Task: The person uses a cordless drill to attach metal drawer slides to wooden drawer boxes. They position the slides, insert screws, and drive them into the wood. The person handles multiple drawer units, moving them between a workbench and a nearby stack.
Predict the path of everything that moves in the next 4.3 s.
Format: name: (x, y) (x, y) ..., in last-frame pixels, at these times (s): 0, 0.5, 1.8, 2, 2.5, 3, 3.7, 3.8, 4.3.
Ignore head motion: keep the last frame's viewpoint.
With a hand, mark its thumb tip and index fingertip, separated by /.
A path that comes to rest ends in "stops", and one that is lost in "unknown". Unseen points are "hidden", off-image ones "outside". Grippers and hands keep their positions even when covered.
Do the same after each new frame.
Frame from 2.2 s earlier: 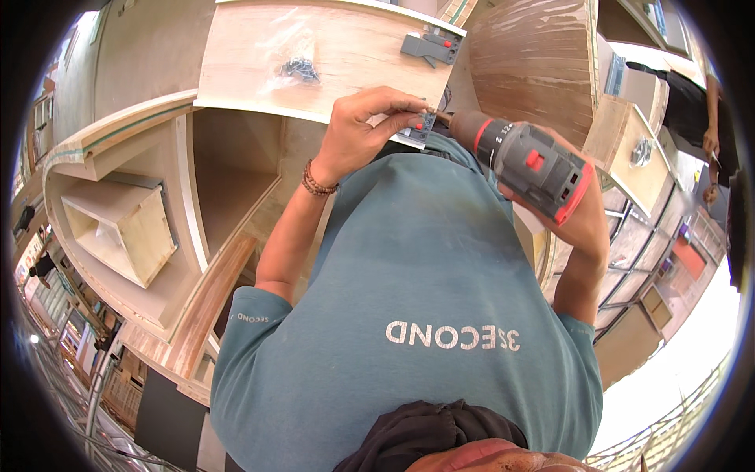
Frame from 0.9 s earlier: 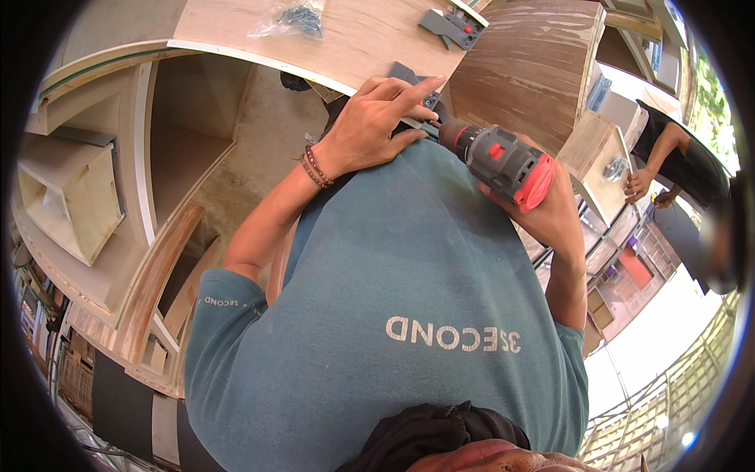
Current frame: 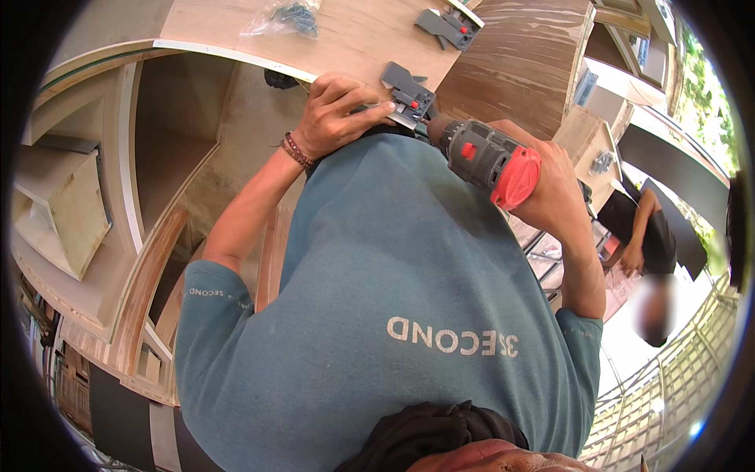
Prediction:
grey and red cordless drill: (484, 158) (477, 157) (498, 159) (516, 154) (523, 145) (533, 133) (571, 102) (573, 103) (576, 122)
clear plastic bag of screws: (288, 17) (288, 17) (288, 17) (284, 17) (279, 39) (281, 44) (276, 32) stops
small metal screw: hidden hidden hidden hidden hidden hidden hidden (344, 23) (490, 70)
left hand: (378, 117)/(395, 108) (381, 116)/(394, 109) outside outside (267, 43)/(261, 27) (267, 38)/(266, 24) (340, 23)/(326, 18) (344, 22)/(331, 13) (477, 51)/(467, 38)
right hand: (490, 182)/(487, 142) (493, 180)/(482, 136) (500, 180)/(501, 128) (501, 179)/(517, 129) (503, 166)/(524, 126) (508, 156)/(523, 116) (562, 126)/(562, 91) (564, 126)/(564, 89) (569, 137)/(569, 88)

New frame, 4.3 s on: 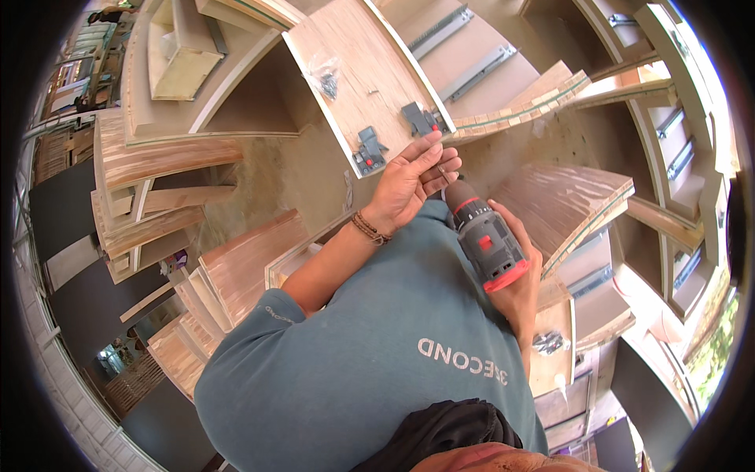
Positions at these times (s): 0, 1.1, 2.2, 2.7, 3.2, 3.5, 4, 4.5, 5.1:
grey and red cordless drill: (487, 241) (512, 194) (489, 172) (485, 161) (486, 158) (484, 154) (483, 153) (478, 155) (467, 189)
small metal screw: (373, 91) (373, 91) (373, 91) (373, 91) (373, 91) (373, 91) (373, 91) (382, 98) (396, 108)
small metal screw: (441, 170) (466, 104) (441, 126) hidden hidden hidden hidden hidden hidden
left hand: (431, 147)/(440, 140) (425, 150)/(433, 129) (433, 153)/(438, 134) (433, 155)/(440, 134) (432, 155)/(440, 135) (433, 156)/(440, 135) (432, 156)/(439, 134) (413, 122)/(410, 101) (396, 111)/(403, 107)
right hand: (475, 253)/(492, 204) (488, 201)/(514, 158) (479, 194)/(491, 146) (480, 181)/(487, 139) (482, 179)/(485, 135) (481, 176)/(483, 133) (481, 173)/(482, 134) (484, 173)/(479, 128) (454, 203)/(464, 147)

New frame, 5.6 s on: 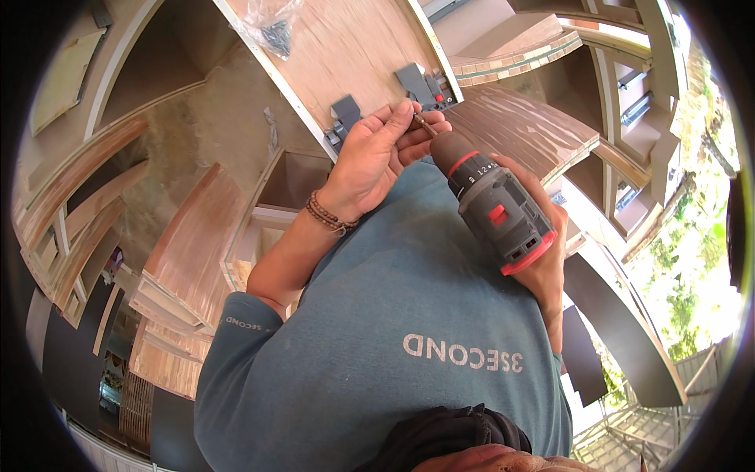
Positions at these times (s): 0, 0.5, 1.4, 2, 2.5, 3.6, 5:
grey and red cordless drill: (495, 210) (513, 194) (520, 161) (515, 158) (519, 146) (514, 179) (509, 181)
small metal screw: (415, 114) (443, 118) (449, 114) hidden hidden hidden hidden
left hand: (401, 103)/(423, 111) (434, 112)/(452, 119) (441, 111)/(461, 117) (366, 109)/(352, 66) (369, 104)/(357, 69) (434, 122)/(438, 115) (425, 125)/(434, 108)
right hand: (477, 222)/(494, 158) (496, 210)/(510, 157) (505, 188)/(511, 136) (506, 180)/(509, 130) (519, 175)/(512, 119) (500, 196)/(531, 143) (500, 200)/(507, 154)

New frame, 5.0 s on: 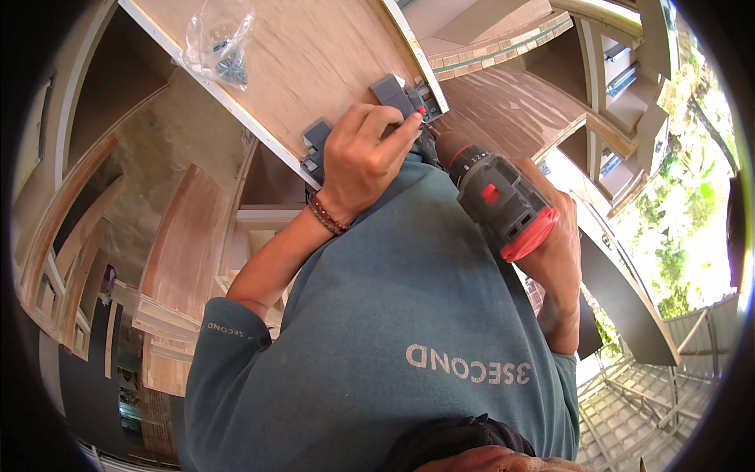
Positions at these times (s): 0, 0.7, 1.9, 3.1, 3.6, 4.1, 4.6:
grey and red cordless drill: (500, 201) (494, 207) (485, 191) (617, 244) (565, 192) (549, 179) (543, 183)
wooden drawer box with grey clips: (301, 65) (301, 65) (301, 65) (301, 65) (301, 65) (322, 27) (313, 25)
clear plastic bag of screws: (219, 50) (219, 50) (219, 50) (168, 75) (188, 164) (205, 157) (205, 137)
left hand: (408, 135)/(418, 119) (409, 134)/(420, 123) (408, 131)/(411, 93) (136, 41)/(139, 42) (180, 81)/(192, 97) (224, 107)/(220, 112) (227, 101)/(226, 105)
right hand: (490, 219)/(498, 173) (486, 217)/(494, 172) (484, 200)/(490, 159) (601, 208)/(608, 208) (565, 178)/(565, 187) (549, 167)/(553, 173) (536, 179)/(545, 188)

